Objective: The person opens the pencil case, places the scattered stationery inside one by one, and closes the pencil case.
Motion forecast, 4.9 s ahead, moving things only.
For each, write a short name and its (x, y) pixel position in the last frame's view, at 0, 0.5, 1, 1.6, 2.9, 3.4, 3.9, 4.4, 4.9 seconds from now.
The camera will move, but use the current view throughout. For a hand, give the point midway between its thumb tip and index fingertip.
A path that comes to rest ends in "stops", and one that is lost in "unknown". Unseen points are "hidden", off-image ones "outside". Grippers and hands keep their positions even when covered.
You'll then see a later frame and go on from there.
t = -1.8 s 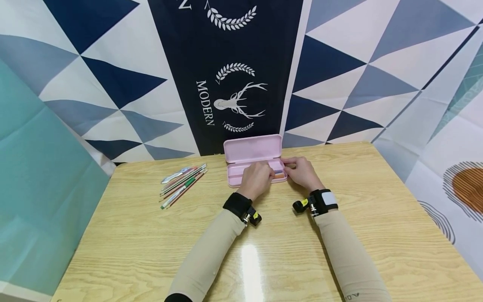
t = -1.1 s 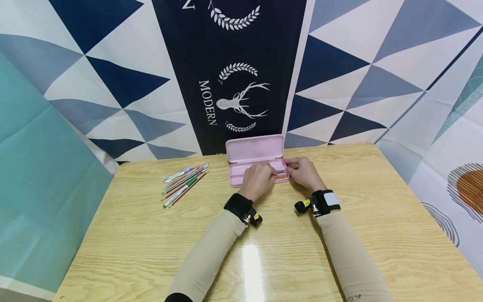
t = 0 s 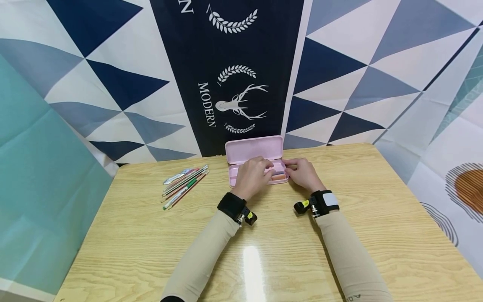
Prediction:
left hand: (281, 169) (267, 168) (252, 165) (235, 164) (212, 168) (198, 171) (187, 174) (184, 176) (182, 178)

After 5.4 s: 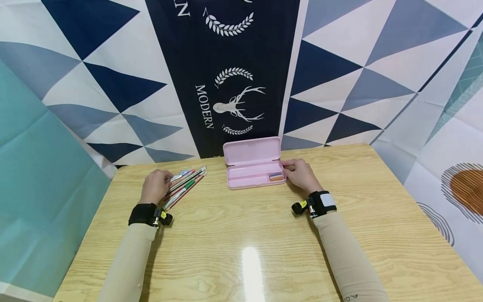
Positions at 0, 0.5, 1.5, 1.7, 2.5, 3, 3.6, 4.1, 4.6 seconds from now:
white and blue correction tape: (176, 177) (176, 176) (171, 173) (170, 171) (175, 171) (182, 171) (192, 172) (202, 174) (212, 177)
left hand: (179, 180) (179, 180) (175, 175) (174, 173) (180, 172) (187, 173) (195, 172) (204, 174) (213, 175)

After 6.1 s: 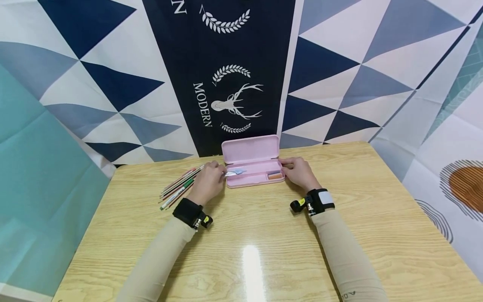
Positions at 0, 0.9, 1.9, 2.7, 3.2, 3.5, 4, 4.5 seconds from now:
white and blue correction tape: (232, 174) (239, 174) (246, 179) stops
left hand: (232, 174) (242, 175) (248, 180) (250, 179) (248, 177) (248, 179) (248, 179) (250, 174)

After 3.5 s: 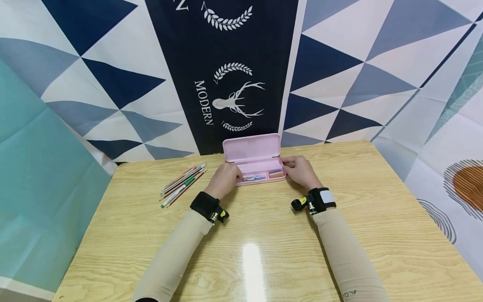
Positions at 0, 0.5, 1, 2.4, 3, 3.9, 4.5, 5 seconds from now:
left hand: (249, 178) (249, 179) (251, 174) (235, 163) (220, 164) (202, 166) (189, 172) (186, 175)

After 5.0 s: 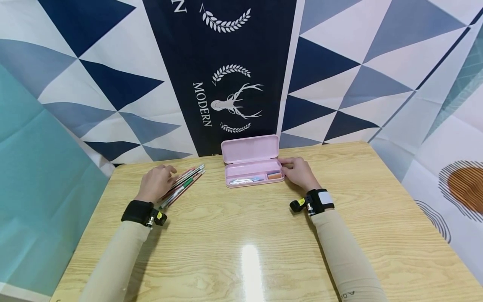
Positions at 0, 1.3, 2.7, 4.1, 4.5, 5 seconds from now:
pink pen: (180, 177) (178, 178) (177, 179) (175, 173) (179, 173) (188, 171)

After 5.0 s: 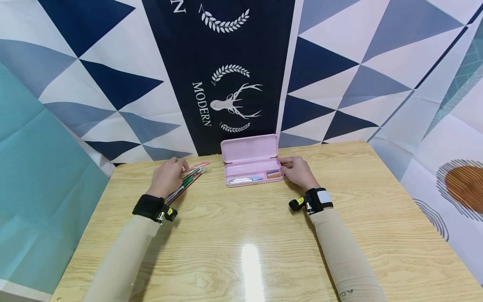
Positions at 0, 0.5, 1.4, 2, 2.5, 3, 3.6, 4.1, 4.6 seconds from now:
pink pen: (188, 170) (197, 168) (213, 163) (225, 161) (234, 161) (243, 161) (249, 164) (248, 169) (248, 170)
left hand: (192, 172) (201, 169) (217, 164) (227, 163) (237, 163) (246, 163) (251, 168) stops

